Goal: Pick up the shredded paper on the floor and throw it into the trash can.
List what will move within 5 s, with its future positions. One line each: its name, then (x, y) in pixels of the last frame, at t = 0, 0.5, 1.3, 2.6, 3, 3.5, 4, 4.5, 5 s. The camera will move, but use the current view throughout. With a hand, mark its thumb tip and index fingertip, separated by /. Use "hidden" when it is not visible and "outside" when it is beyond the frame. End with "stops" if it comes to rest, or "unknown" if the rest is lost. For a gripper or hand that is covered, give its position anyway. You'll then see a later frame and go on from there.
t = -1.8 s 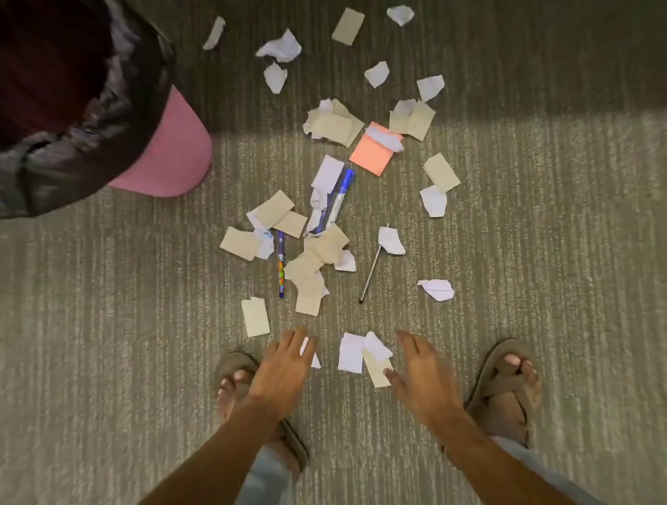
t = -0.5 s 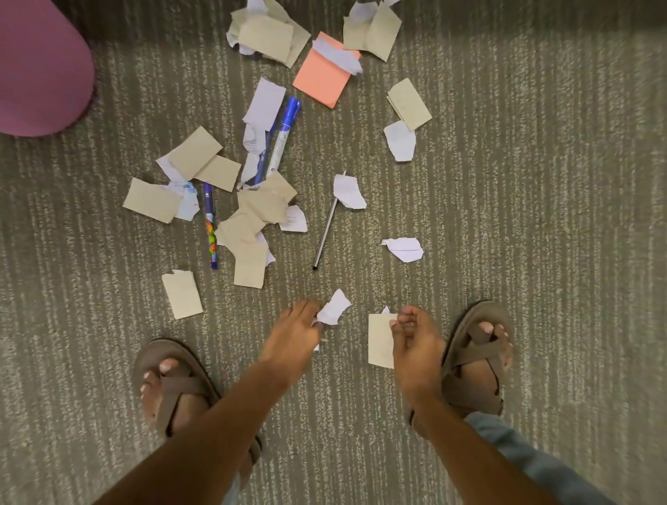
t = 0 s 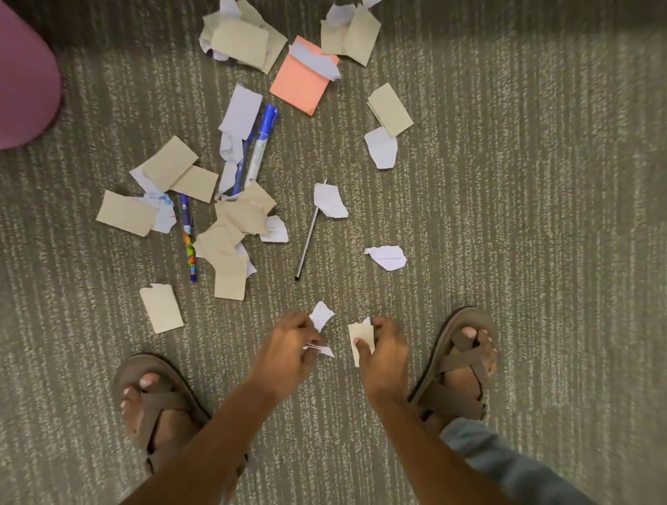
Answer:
bunch of white and beige paper scraps: (320, 348) (330, 334) (237, 284) (218, 261) (198, 264) outside outside hidden hidden
bunch of mostly beige paper scraps: (361, 340) (394, 275) (296, 247) (250, 230) (245, 226) (173, 224) outside hidden hidden
left hand: (313, 347)/(323, 340) (321, 334)/(330, 308) (231, 284)/(229, 276) (204, 261)/(208, 247) (200, 267)/(193, 257) (41, 264)/(10, 258) outside unknown
right hand: (362, 338)/(373, 322) (391, 275)/(396, 264) (291, 247)/(297, 233) (251, 228)/(257, 215) (250, 230)/(256, 225) (175, 224)/(203, 207) (5, 81)/(25, 49) unknown

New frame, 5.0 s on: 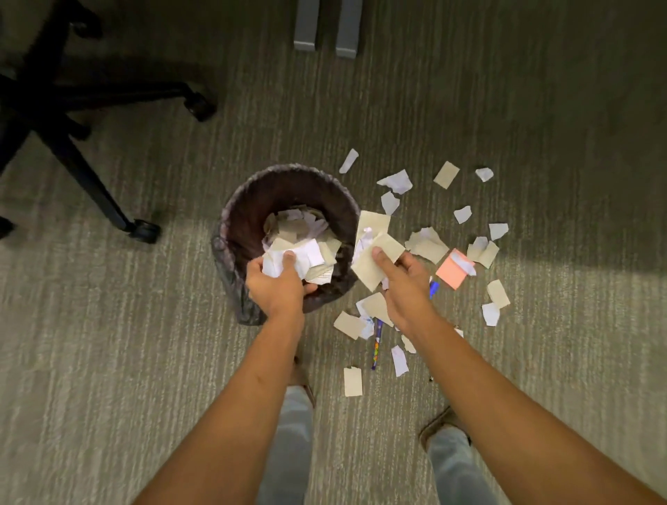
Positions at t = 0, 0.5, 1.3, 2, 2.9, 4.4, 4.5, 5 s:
bunch of white and beige paper scraps: (299, 258) (262, 245) hidden hidden hidden hidden hidden hidden
bunch of mostly beige paper scraps: (374, 251) (321, 231) hidden hidden hidden hidden hidden hidden
bunch of beige and blue-marked scraps: (353, 381) (353, 381) (353, 381) (357, 386) (358, 337) (370, 310) (369, 311) (389, 318)
bunch of mostly white paper scraps: (399, 360) (399, 360) (399, 360) (396, 356) (398, 361) (407, 352) (408, 356) (453, 342)
left hand: (287, 254)/(274, 258) (259, 244)/(246, 253) (367, 334)/(356, 337) (356, 385)/(358, 371) (351, 335)/(354, 331) (364, 312)/(368, 284) (361, 316)/(364, 290) (380, 317)/(385, 313)
right hand: (374, 254)/(375, 246) (319, 230)/(328, 228) (420, 303)/(424, 308) (394, 360)/(403, 355) (406, 360)/(405, 359) (411, 354)/(415, 342) (413, 356)/(414, 346) (457, 344)/(461, 344)

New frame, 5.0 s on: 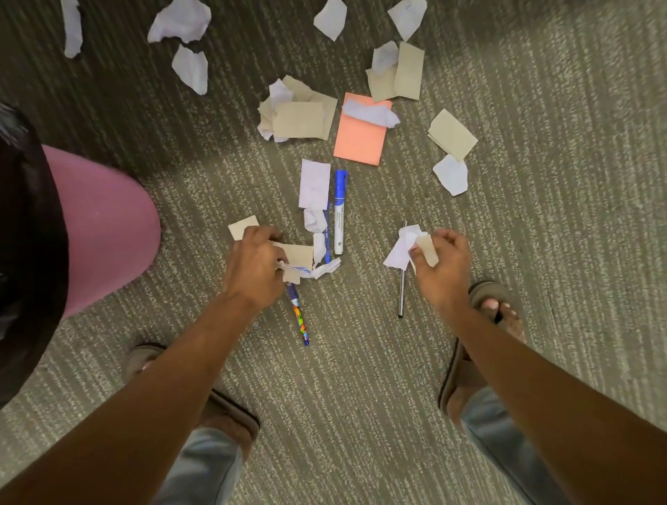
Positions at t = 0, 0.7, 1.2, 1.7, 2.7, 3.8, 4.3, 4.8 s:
bunch of beige and blue-marked scraps: (294, 264) (269, 265) (266, 256) (252, 275) (260, 274) outside hidden hidden
bunch of mostly white paper scraps: (411, 248) (379, 282) (319, 295) (321, 288) (313, 283) outside hidden hidden
left hand: (276, 271)/(283, 261) (267, 271)/(262, 254) (261, 259)/(252, 255) (253, 287)/(242, 279) (262, 291)/(254, 284) outside outside outside
right hand: (415, 250)/(424, 245) (380, 279)/(381, 265) (331, 290)/(318, 277) (322, 282)/(315, 238) (313, 280)/(309, 258) outside outside (202, 169)/(217, 161)

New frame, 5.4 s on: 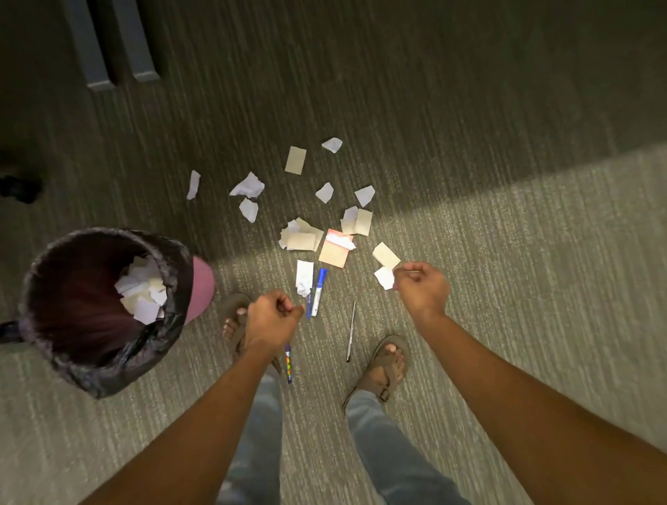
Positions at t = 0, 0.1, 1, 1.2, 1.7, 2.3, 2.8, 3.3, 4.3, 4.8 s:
white rectangular paper with scraps: (304, 277) (304, 277) (304, 277) (304, 277) (308, 276) (311, 270) (309, 266) (309, 247) (302, 234) (292, 234)
white scrap with beige paper pieces: (385, 278) (385, 278) (385, 278) (385, 278) (387, 280) (386, 262) (381, 261) (346, 245) (364, 226) (378, 225)
left hand: (299, 308)/(290, 313) (300, 303)/(291, 306) (308, 294)/(301, 297) (312, 289)/(300, 289) (308, 291)/(297, 285) (312, 276)/(306, 276) (311, 269)/(308, 264) (301, 249)/(304, 244) (300, 234)/(295, 232) (296, 234)/(283, 225)
right hand: (396, 271)/(402, 268) (398, 269)/(403, 267) (390, 276)/(398, 273) (388, 277)/(398, 275) (383, 281)/(391, 280) (384, 260)/(392, 256) (378, 259)/(387, 253) (342, 246)/(345, 240) (365, 228)/(367, 207) (374, 224)/(379, 217)

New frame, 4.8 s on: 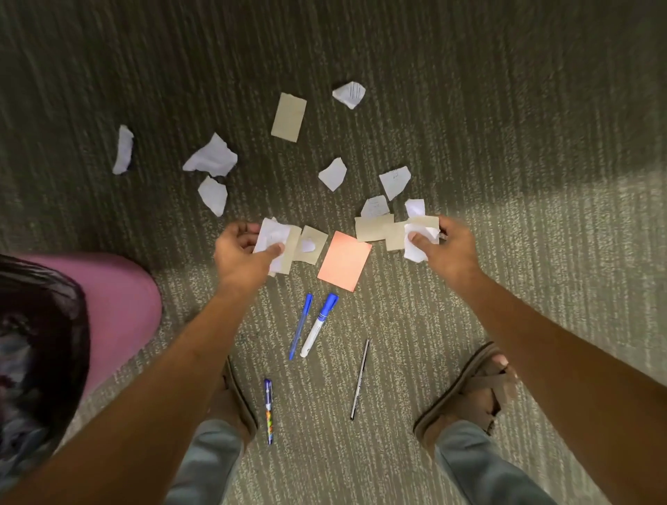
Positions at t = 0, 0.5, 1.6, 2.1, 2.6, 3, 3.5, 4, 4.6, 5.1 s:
white rectangular paper with scraps: (276, 247) (152, 211) outside hidden hidden hidden hidden hidden hidden hidden
white scrap with beige paper pieces: (416, 235) (335, 209) outside hidden hidden hidden hidden hidden hidden hidden
bunch of beige paper pieces: (308, 246) (308, 246) (308, 246) (308, 246) (308, 246) (302, 248) (290, 253) (311, 246) (308, 243) (289, 222)
beige paper piece with white scraps: (373, 227) (373, 227) (373, 227) (373, 227) (373, 227) (374, 226) (376, 234) (369, 213) (365, 215) (393, 191)
left hand: (283, 246)/(262, 231) (171, 206)/(124, 183) outside outside (264, 271)/(262, 265) (285, 264)/(282, 228) (277, 257)/(271, 252) (311, 253)/(305, 245) (308, 243)/(300, 224) (293, 220)/(282, 206)
right hand: (410, 234)/(418, 222) (331, 211)/(338, 184) outside (86, 229)/(84, 227) (389, 200)/(394, 196) (382, 231)/(380, 206) (387, 238)/(384, 220) (373, 219)/(378, 215) (378, 219)/(374, 217) (384, 198)/(400, 175)

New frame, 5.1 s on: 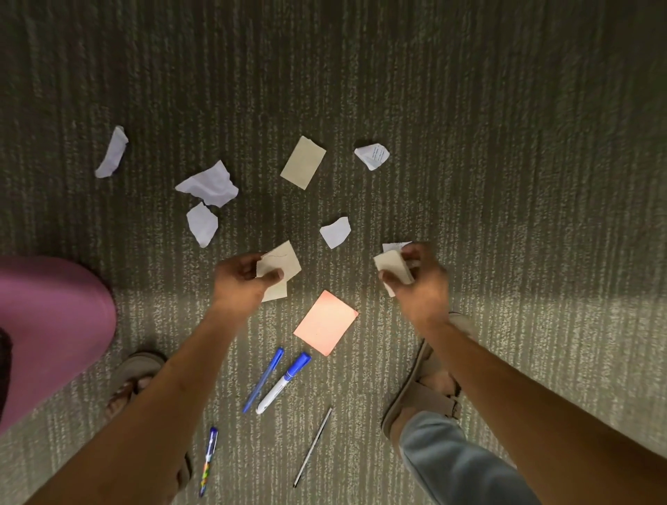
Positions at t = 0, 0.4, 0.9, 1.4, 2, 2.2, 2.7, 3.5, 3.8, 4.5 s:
bunch of beige paper pieces: (277, 270) (272, 263) (230, 248) outside outside outside hidden hidden hidden hidden
beige paper piece with white scraps: (393, 269) (393, 262) (342, 276) outside outside outside hidden hidden hidden hidden
small white paper scrap: (202, 224) (202, 224) (202, 224) (202, 224) (202, 224) (202, 224) (202, 224) (202, 220) (213, 223) (223, 191)
small white paper scrap: (336, 232) (336, 232) (336, 232) (336, 232) (336, 232) (336, 232) (336, 232) (332, 233) (327, 231) (358, 173)
left hand: (282, 276)/(273, 262) (276, 267)/(267, 254) (238, 250)/(219, 235) outside outside outside outside (200, 224)/(187, 207) (201, 227)/(205, 230) (230, 179)/(217, 188)
right hand: (382, 273)/(404, 254) (386, 263)/(395, 249) (323, 274)/(337, 268) outside outside outside (80, 285)/(109, 318) (336, 223)/(353, 222) (337, 219)/(335, 222) (360, 165)/(362, 164)

